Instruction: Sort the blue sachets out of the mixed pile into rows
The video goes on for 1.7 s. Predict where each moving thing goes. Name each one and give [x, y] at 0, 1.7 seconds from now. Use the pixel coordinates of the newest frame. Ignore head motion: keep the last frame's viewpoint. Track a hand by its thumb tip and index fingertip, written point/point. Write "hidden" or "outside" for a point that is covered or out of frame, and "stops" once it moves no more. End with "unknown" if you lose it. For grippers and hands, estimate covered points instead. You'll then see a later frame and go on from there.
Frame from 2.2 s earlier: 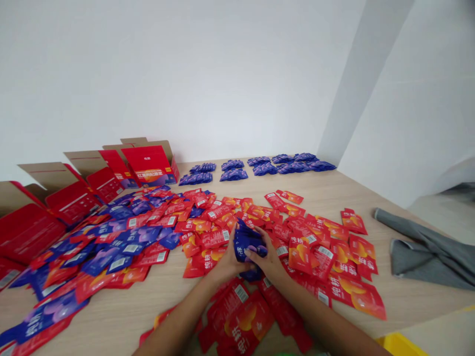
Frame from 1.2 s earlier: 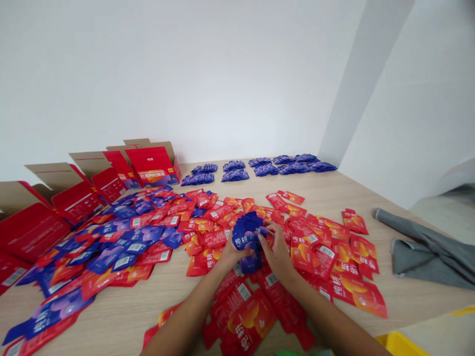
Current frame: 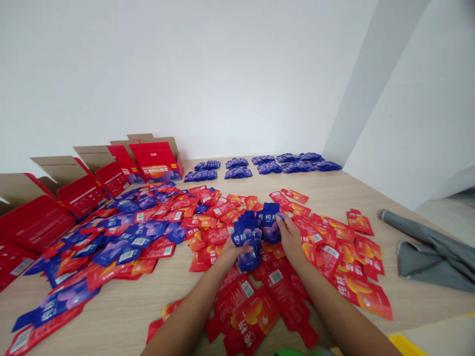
left hand: [254, 249]/[250, 233] [240, 227]/[243, 224]
right hand: [277, 218]/[272, 217] [261, 224]/[256, 225]

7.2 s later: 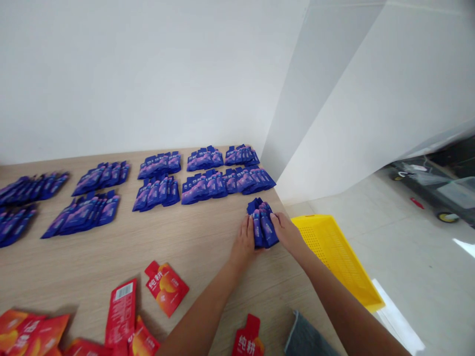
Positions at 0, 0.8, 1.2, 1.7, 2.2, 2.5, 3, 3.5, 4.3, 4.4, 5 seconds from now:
bunch of blue sachets: [262, 223] [269, 214] [269, 214] [266, 213] [267, 213] [268, 211] [268, 211] [270, 214] [268, 214] [268, 214] [264, 215]
left hand: [264, 245]/[252, 217] [269, 234]/[257, 207] [272, 234]/[257, 206] [273, 233]/[255, 206] [279, 233]/[257, 206] [267, 221]/[267, 204] [271, 220]/[263, 205] [264, 222]/[263, 206] [265, 220]/[256, 208] [264, 220]/[255, 208] [261, 243]/[255, 216]
right hand: [270, 215]/[268, 215] [281, 216]/[277, 209] [278, 220]/[280, 210] [283, 223]/[277, 216] [281, 224]/[276, 216] [284, 224]/[278, 215] stops

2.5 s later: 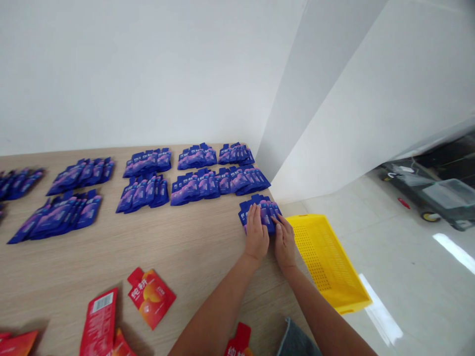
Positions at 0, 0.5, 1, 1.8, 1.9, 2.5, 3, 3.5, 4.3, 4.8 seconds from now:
left hand: [261, 224]/[261, 206] [264, 223]/[257, 207] [257, 225]/[257, 208] [258, 223]/[249, 210] [258, 223]/[248, 210] [253, 246]/[248, 219] [227, 238]/[230, 217] [276, 224]/[271, 209] [257, 230]/[247, 216] [250, 233]/[244, 218]

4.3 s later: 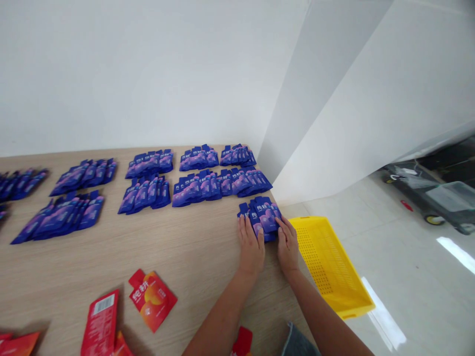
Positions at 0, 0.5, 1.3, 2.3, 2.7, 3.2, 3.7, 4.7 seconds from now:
bunch of blue sachets: [261, 219] [261, 218] [237, 209] stops
left hand: [259, 232]/[249, 218] [252, 235]/[246, 220] [206, 234]/[203, 218] stops
right hand: [281, 229]/[276, 218] [281, 229]/[276, 218] [274, 218]/[278, 207] [229, 195]/[229, 197] [229, 195]/[230, 196] [229, 191]/[231, 195] [234, 188]/[235, 191] [241, 193]/[240, 193]

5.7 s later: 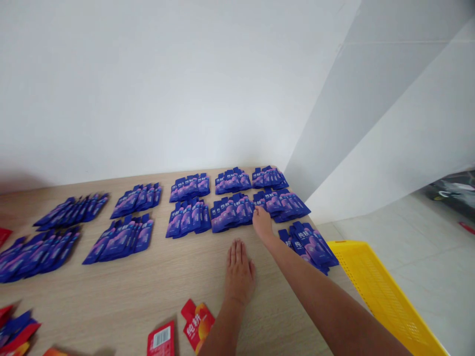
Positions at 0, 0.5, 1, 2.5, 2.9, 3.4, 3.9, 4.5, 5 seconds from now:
right hand: [256, 211]/[251, 208] [266, 210]/[261, 204] [267, 211]/[271, 198] [284, 207]/[285, 201] [259, 207]/[270, 195] [258, 206]/[265, 199] [281, 194]/[287, 188] [294, 198]/[294, 194] [293, 198]/[297, 192]

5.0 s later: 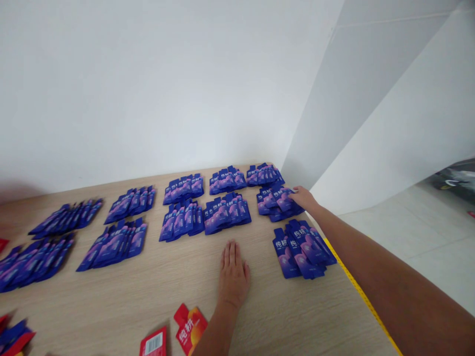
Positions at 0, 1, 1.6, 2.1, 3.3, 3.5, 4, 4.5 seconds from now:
right hand: [289, 196]/[294, 189] [259, 207]/[253, 204] [265, 213]/[255, 211] [264, 216]/[256, 213] [210, 232]/[209, 219] [212, 231]/[210, 218] [216, 230]/[214, 217] [232, 280]/[225, 260]

